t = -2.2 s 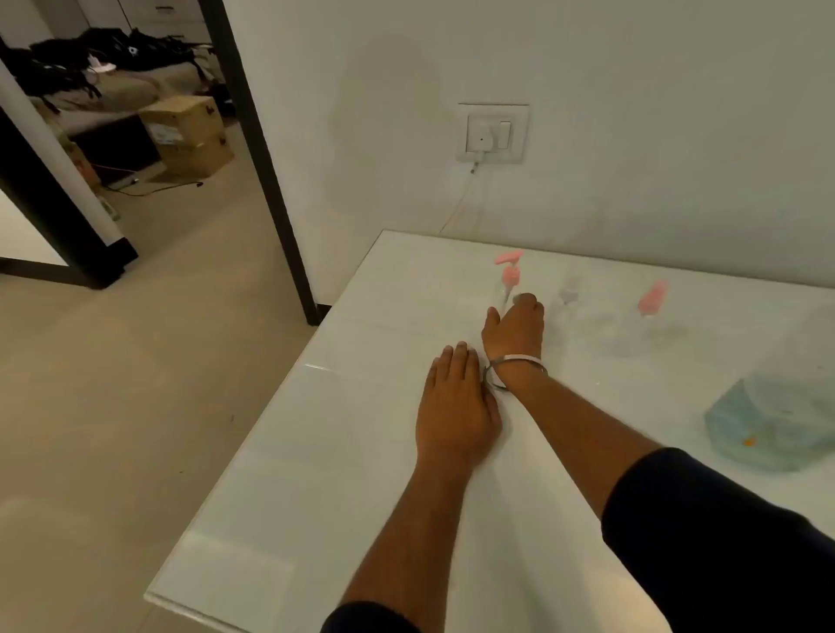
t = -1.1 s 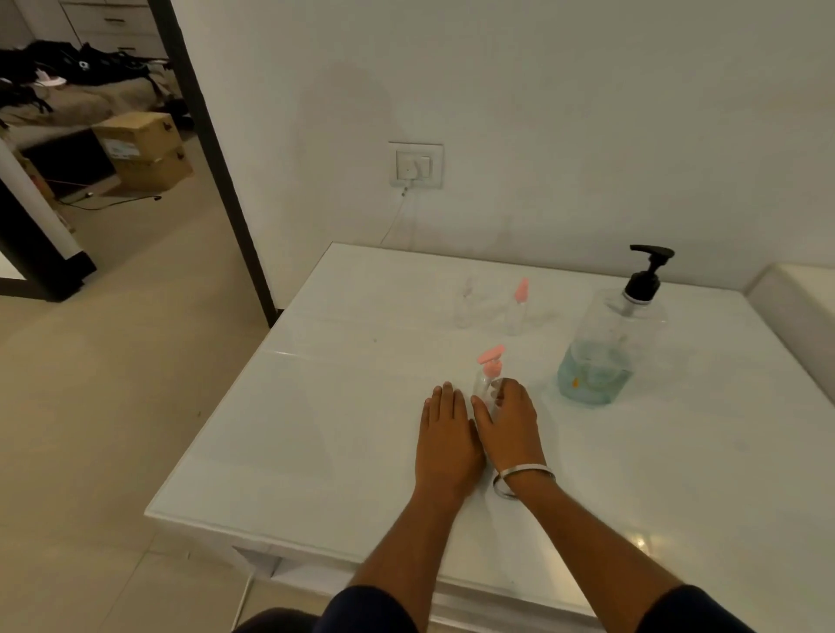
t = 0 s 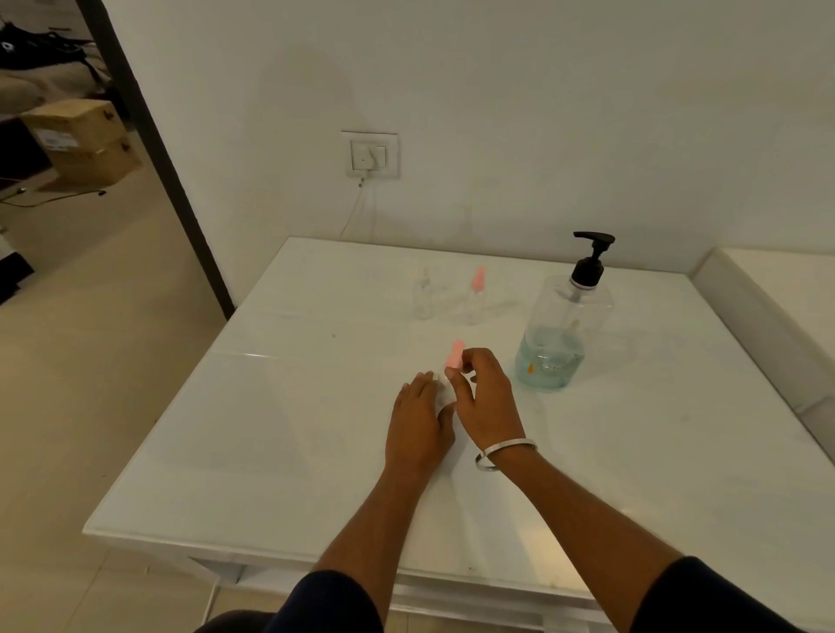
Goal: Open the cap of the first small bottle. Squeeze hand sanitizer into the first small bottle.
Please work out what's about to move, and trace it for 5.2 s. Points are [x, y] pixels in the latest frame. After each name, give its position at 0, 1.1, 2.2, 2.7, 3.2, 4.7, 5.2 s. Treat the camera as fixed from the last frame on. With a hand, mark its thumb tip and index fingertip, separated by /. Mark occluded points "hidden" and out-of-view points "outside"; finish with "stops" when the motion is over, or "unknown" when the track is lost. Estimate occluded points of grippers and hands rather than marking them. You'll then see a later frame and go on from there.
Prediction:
small clear plastic bottle: [445, 395] [447, 391] [447, 392] [446, 391] [450, 388] [455, 388] [482, 350]
pink pump cap with dip tube: [455, 356] [456, 350] [463, 352] [471, 333] [491, 311] [504, 390] [509, 391]
left hand: [451, 400]/[434, 375] [460, 402]/[433, 371] [459, 403]/[432, 372] [457, 400]/[432, 371] [457, 402]/[434, 375] [470, 399]/[453, 369] [499, 363]/[485, 337]
right hand: [452, 366]/[452, 365] [448, 361]/[458, 347] [448, 361]/[455, 345] [462, 344]/[462, 331] [481, 318]/[483, 307] [499, 385]/[510, 395] [607, 358]/[603, 381]

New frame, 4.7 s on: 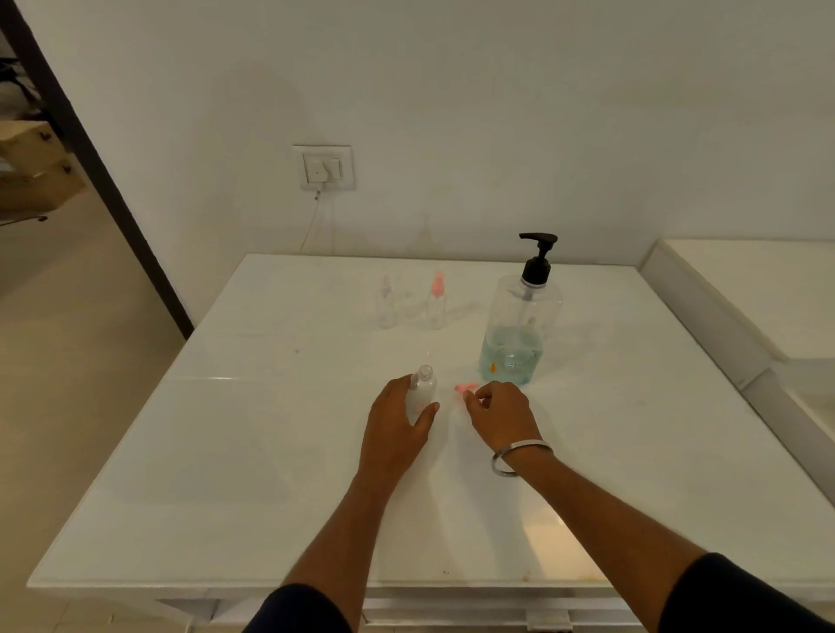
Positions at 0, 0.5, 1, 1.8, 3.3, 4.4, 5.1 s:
small clear plastic bottle: [420, 394] [443, 354] [472, 285] [494, 266] [492, 265] [490, 272] [488, 273]
left hand: [435, 403]/[416, 375] [460, 365]/[445, 341] [487, 299]/[466, 278] [508, 277]/[491, 248] [496, 287]/[483, 257] [493, 291]/[478, 263] [491, 291]/[479, 263]
right hand: [462, 387]/[475, 396] [561, 352]/[559, 375] [576, 213]/[555, 244] [543, 213]/[516, 243] [539, 220]/[517, 240] [538, 230]/[510, 247] [536, 232]/[512, 251]

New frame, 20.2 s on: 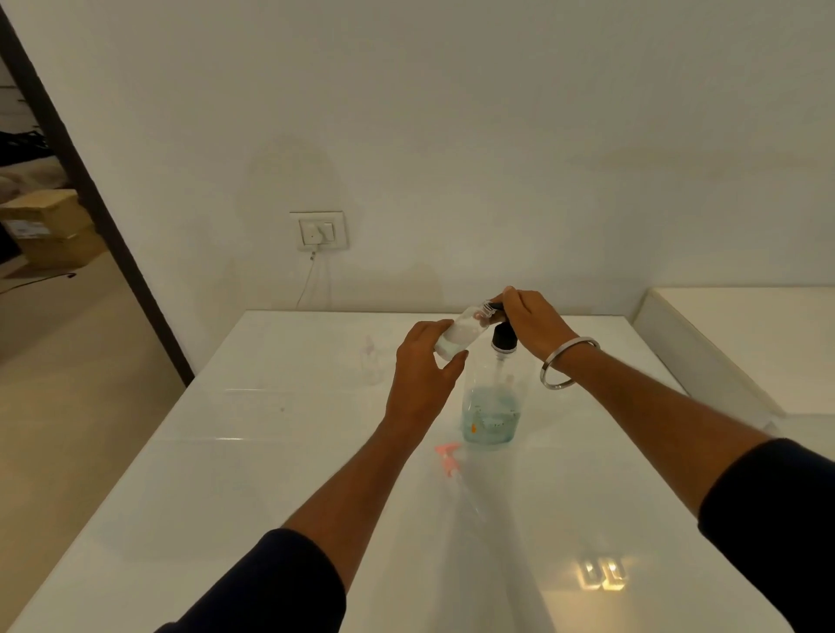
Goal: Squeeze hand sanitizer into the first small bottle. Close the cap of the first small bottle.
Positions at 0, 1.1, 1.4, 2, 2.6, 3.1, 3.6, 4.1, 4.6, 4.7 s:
small clear plastic bottle: [461, 334] [466, 333] [466, 336] [447, 370] [409, 467] [403, 481] stops
pink pump cap with dip tube: [449, 456] [449, 456] [449, 456] [449, 456] [449, 456] [445, 459] [433, 440] [443, 381] [426, 394] [433, 384]
left hand: [466, 349]/[451, 321] [472, 352]/[460, 325] [474, 353]/[460, 329] [460, 387]/[444, 363] [427, 490]/[405, 463] [417, 499]/[400, 474] [415, 492]/[399, 473] stops
right hand: [506, 287]/[491, 313] [510, 287]/[486, 308] [511, 283]/[485, 310] [535, 357]/[528, 344] [487, 463]/[474, 457] [440, 465]/[449, 456] [431, 446]/[434, 438] [437, 383]/[437, 368] [417, 405]/[421, 387] [425, 395]/[429, 375]

